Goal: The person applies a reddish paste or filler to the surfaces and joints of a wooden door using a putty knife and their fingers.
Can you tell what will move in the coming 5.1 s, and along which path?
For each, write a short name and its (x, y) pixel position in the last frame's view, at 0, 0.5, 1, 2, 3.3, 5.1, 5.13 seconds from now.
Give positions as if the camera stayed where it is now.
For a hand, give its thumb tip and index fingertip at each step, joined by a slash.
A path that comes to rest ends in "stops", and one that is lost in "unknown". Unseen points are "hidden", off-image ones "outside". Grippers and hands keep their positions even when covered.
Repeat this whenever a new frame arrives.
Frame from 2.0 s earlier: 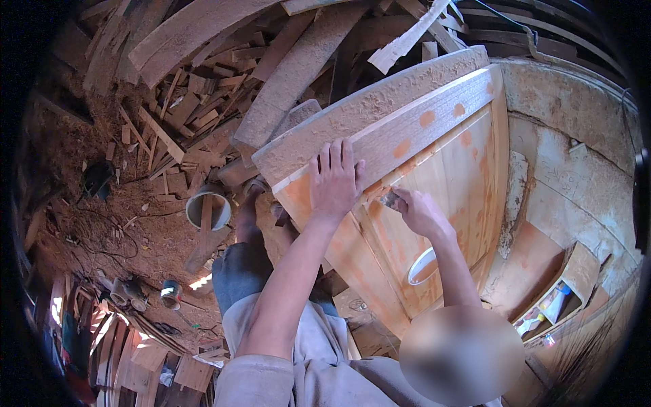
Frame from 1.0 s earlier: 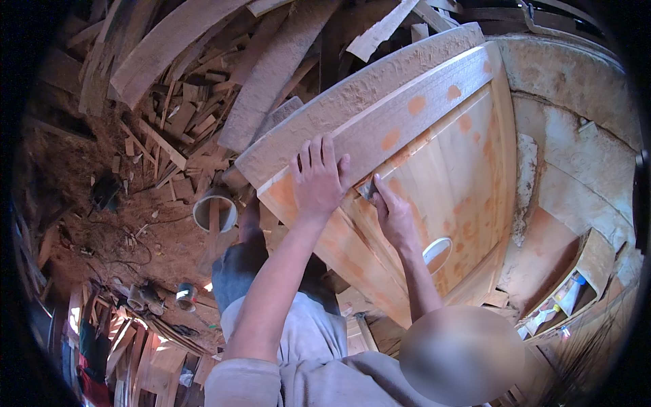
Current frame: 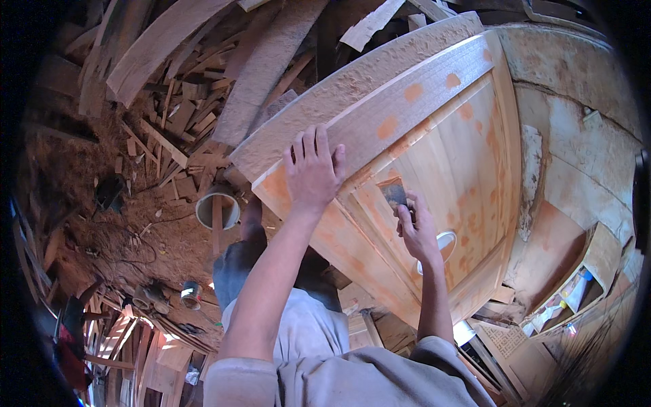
metal putty knife: (400, 202) (413, 212) (414, 223) (399, 220) (369, 187) (397, 187) (396, 188)
left hand: (341, 148)/(320, 127) (368, 179)/(365, 138) (364, 158)/(365, 146) (362, 161)/(369, 120) (331, 98)/(345, 69) (359, 128)/(351, 100) (359, 128)/(351, 99)
right hand: (399, 207)/(401, 195) (412, 223)/(413, 199) (412, 233)/(415, 214) (401, 232)/(403, 210) (370, 205)/(372, 182) (400, 193)/(402, 183) (400, 193)/(402, 180)

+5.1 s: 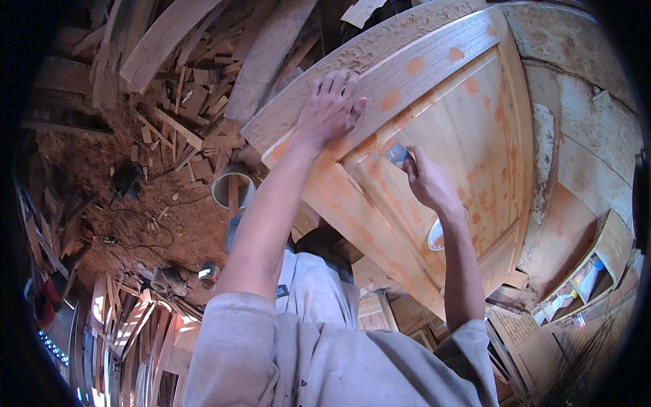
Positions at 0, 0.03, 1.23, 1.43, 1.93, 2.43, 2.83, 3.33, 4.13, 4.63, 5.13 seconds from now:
metal putty knife: (401, 158) (400, 158) (377, 156) (384, 165) (368, 162) (376, 156) (374, 155) (398, 175) (386, 155) (374, 155) (380, 154)
right hand: (404, 163)/(406, 153) (403, 163)/(406, 151) (375, 165)/(379, 140) (381, 174)/(386, 149) (366, 172)/(371, 146) (376, 173)/(376, 147) (375, 172)/(372, 146) (399, 167)/(393, 174) (390, 161)/(396, 153) (374, 167)/(382, 145) (380, 163)/(386, 142)

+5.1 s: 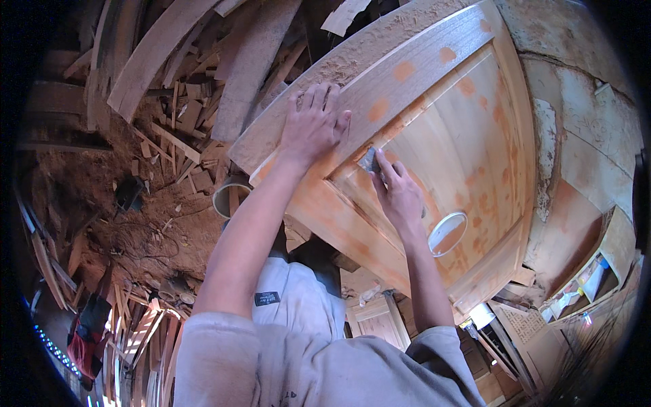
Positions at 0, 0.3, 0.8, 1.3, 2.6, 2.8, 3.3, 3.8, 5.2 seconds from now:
metal putty knife: (373, 166) (379, 171) (409, 244) (361, 311) (402, 296) (395, 293) (381, 274) (440, 171) (507, 142)
left hand: (347, 112)/(335, 85) (345, 111)/(333, 85) (339, 107)/(329, 82) (335, 123)/(331, 94) (207, 285)/(201, 272) (261, 233)/(258, 214) (461, 54)/(454, 31) (452, 35)/(450, 8) (451, 39)/(453, 11)
right hand: (374, 175)/(379, 152) (376, 180)/(384, 155) (401, 249)/(408, 240) (360, 311)/(361, 305) (409, 292)/(405, 292) (403, 287)/(400, 287) (388, 271)/(384, 266) (444, 172)/(437, 157) (513, 134)/(506, 132)

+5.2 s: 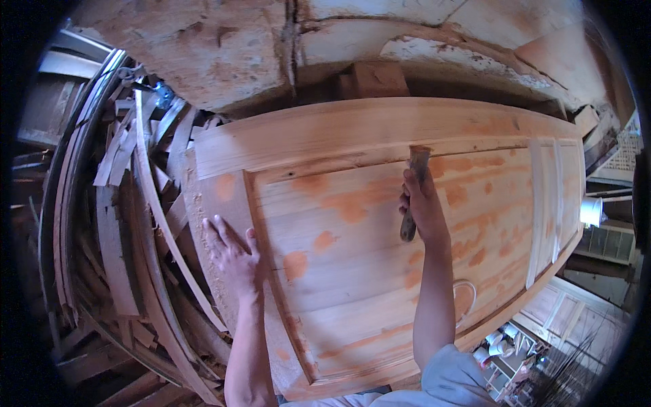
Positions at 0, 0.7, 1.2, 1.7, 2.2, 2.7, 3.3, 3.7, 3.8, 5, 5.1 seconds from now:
metal putty knife: (415, 185) (345, 199) (318, 201) (305, 184) (337, 194) (314, 167) (300, 163) (319, 163) (325, 163) (331, 175) (325, 171)
left hand: (248, 230)/(214, 217) (257, 235)/(221, 220) (251, 236)/(218, 220) (262, 233)/(225, 218) (263, 227)/(228, 214) unknown
right hand: (408, 173)/(405, 166) (358, 200)/(342, 200) (314, 215)/(325, 183) (299, 200)/(308, 178) (313, 177)/(315, 180) (324, 169)/(331, 168) (310, 168)/(318, 168) (318, 162)/(326, 160) (326, 166)/(327, 158) (316, 173)/(324, 178) (314, 168)/(326, 175)

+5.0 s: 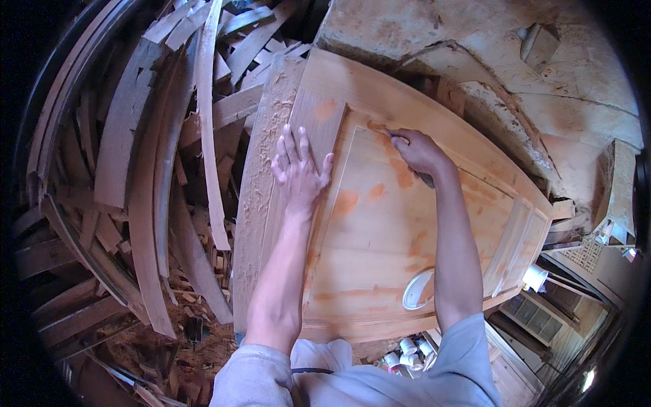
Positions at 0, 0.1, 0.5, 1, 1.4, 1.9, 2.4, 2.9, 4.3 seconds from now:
metal putty knife: (403, 146) (397, 140) (389, 132) (392, 133) (401, 154) (376, 137) (399, 140) (379, 127) (369, 121)
right hand: (396, 139)/(393, 144) (393, 134)/(392, 143) (391, 135)/(392, 142) (397, 130)/(397, 139) (391, 140)/(388, 133) (370, 154)/(375, 135) (393, 134)/(388, 132) (383, 125)/(391, 135) (383, 128)/(384, 129)

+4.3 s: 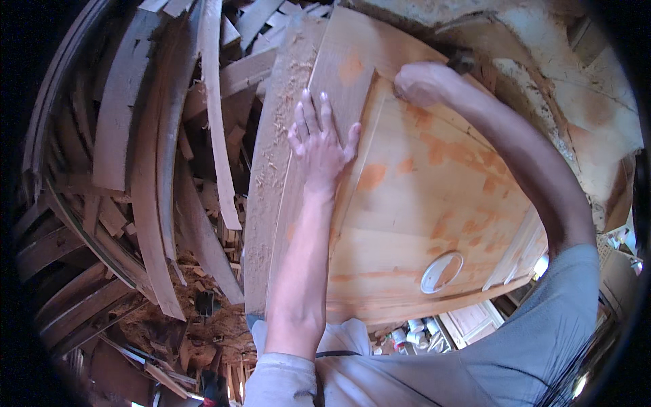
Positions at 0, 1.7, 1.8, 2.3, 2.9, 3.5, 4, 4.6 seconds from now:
metal putty knife: (398, 90) (408, 107) (409, 110) (429, 113) (413, 99) (430, 103) (439, 116) (409, 108)
right hand: (413, 98)/(414, 99) (403, 119)/(402, 102) (409, 112)/(408, 101) (426, 110)/(424, 103) (420, 108)/(420, 112) (424, 103)/(425, 108) (426, 107)/(421, 91) (400, 127)/(411, 98)

